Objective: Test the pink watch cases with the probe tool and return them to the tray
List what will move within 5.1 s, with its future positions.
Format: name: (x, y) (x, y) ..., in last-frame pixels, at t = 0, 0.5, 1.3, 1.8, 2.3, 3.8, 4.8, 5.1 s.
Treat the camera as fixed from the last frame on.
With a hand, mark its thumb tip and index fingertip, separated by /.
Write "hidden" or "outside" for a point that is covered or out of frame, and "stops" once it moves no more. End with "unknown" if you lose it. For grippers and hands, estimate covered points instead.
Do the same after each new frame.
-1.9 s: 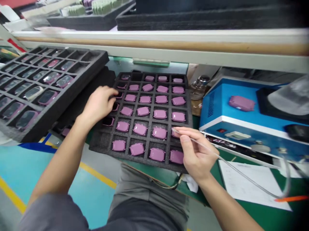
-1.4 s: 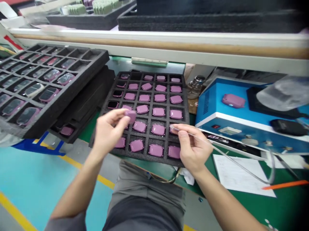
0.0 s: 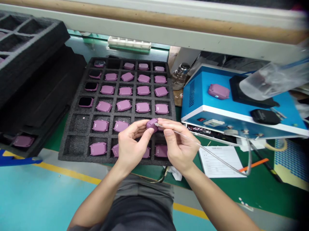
pink watch case: (152, 124) (151, 122) (151, 121) (151, 121) (151, 121) (114, 63) stops
pink watch case: (85, 101) (85, 101) (85, 101) (85, 101) (85, 101) (104, 108) (142, 125) (143, 124)
left hand: (154, 129)/(153, 122) (155, 126)/(151, 120) (155, 126)/(149, 118) (154, 126)/(149, 118) (154, 126)/(149, 118) (102, 109)/(105, 102) (148, 126)/(140, 121) (148, 127)/(140, 121)

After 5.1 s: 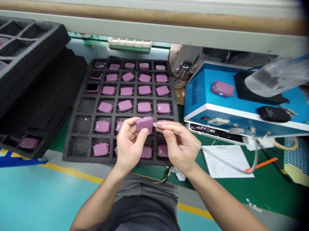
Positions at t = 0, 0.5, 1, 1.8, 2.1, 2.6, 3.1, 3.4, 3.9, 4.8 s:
probe with clear tube: (165, 128) (164, 128) (167, 125) (168, 126) (168, 126) (168, 126) (167, 126) (168, 126) (170, 132) (163, 133)
pink watch case: (144, 124) (145, 124) (147, 121) (145, 122) (145, 122) (144, 122) (145, 122) (144, 122) (97, 139) (78, 146)
left hand: (150, 127)/(141, 122) (150, 128)/(142, 121) (149, 126)/(142, 118) (149, 126)/(141, 118) (149, 125)/(141, 117) (149, 126)/(140, 118) (149, 126)/(141, 119) (149, 126)/(140, 119) (104, 141)/(100, 131) (93, 93)/(95, 88)
right hand: (165, 131)/(159, 129) (164, 131)/(159, 128) (165, 127)/(159, 125) (165, 126)/(159, 124) (165, 126)/(159, 124) (165, 127)/(159, 125) (164, 127)/(158, 125) (165, 127)/(158, 125) (165, 135)/(160, 133) (160, 136)/(156, 133)

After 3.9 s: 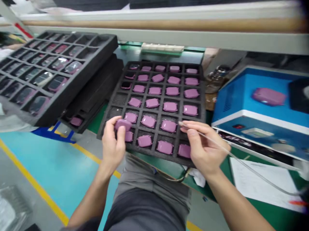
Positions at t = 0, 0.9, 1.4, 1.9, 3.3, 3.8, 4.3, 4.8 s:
probe with clear tube: (191, 128) (184, 128) (194, 125) (189, 124) (187, 124) (189, 122) stops
pink watch case: (123, 125) (105, 131) stops
pink watch case: (126, 85) (122, 87) (172, 115) (175, 118) stops
left hand: (129, 127)/(126, 119) (122, 88)/(124, 85) (170, 118)/(165, 109) (174, 123)/(173, 115) (174, 123)/(173, 115) (175, 122)/(173, 114) stops
right hand: (185, 131)/(181, 128) (181, 131)/(176, 127) (191, 127)/(186, 123) (186, 126)/(183, 121) (187, 126)/(182, 122) (188, 124)/(182, 121) stops

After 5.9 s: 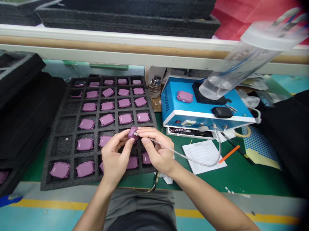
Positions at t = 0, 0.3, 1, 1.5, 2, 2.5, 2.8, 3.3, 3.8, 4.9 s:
pink watch case: (133, 133) (133, 133) (132, 134) (65, 151) (63, 147) stops
pink watch case: (76, 94) (76, 94) (76, 94) (76, 94) (78, 98) (126, 136) (126, 137) (125, 138) (125, 138) (126, 134)
left hand: (134, 139)/(131, 130) (135, 138)/(131, 129) (135, 140)/(134, 131) (55, 149)/(67, 142) (77, 101)/(82, 96) (129, 138)/(123, 134) (129, 138)/(124, 131) (130, 137)/(124, 133) (130, 138)/(123, 134) (130, 136)/(122, 130)

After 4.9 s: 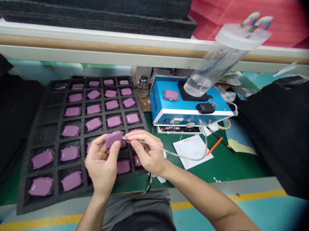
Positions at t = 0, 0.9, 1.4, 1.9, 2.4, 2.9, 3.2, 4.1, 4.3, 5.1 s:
probe with clear tube: (134, 140) (134, 140) (135, 140) (135, 140) (134, 140) (137, 146) (135, 148) (137, 145) (139, 143) (134, 142)
pink watch case: (114, 139) (115, 139) (115, 140) (115, 140) (114, 140) (79, 143) (50, 140) (46, 136) stops
pink watch case: (60, 86) (60, 86) (60, 86) (60, 86) (60, 86) (60, 86) (60, 86) (93, 129) (114, 143) (114, 139)
left hand: (119, 141)/(110, 135) (119, 140)/(110, 135) (118, 140)/(110, 135) (119, 141)/(110, 135) (118, 141)/(110, 135) (81, 144)/(74, 133) (38, 140)/(41, 133) (89, 126)/(92, 120) (114, 142)/(107, 132) (118, 141)/(110, 136)
right hand: (133, 142)/(126, 141) (133, 141)/(126, 142) (133, 141)/(126, 142) (132, 142)/(126, 141) (132, 142)/(126, 142) (135, 148)/(130, 147) (133, 151)/(128, 149) (135, 148)/(130, 145) (138, 146)/(133, 144) (135, 144)/(129, 143)

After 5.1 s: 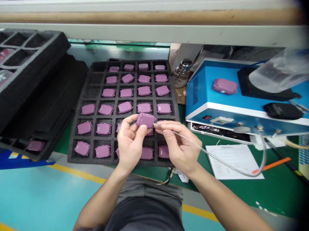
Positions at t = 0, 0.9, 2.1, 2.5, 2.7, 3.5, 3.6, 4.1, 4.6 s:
probe with clear tube: (165, 129) (164, 129) (167, 126) (168, 126) (168, 125) (168, 126) (168, 126) (166, 127) (170, 134)
pink watch case: (146, 121) (146, 121) (148, 118) (148, 118) (148, 118) (148, 118) (148, 118) (148, 120) (132, 118)
left hand: (149, 124)/(140, 118) (148, 125)/(140, 119) (148, 123)/(138, 115) (148, 123)/(138, 114) (148, 123)/(138, 115) (148, 123)/(138, 115) (148, 123)/(137, 115) (149, 123)/(135, 115) (130, 115)/(125, 102)
right hand: (166, 131)/(159, 129) (164, 132)/(159, 128) (164, 126)/(158, 124) (165, 126)/(158, 124) (164, 126)/(158, 124) (164, 126)/(157, 125) (164, 126)/(156, 125) (163, 127)/(154, 125) (164, 134)/(158, 130)

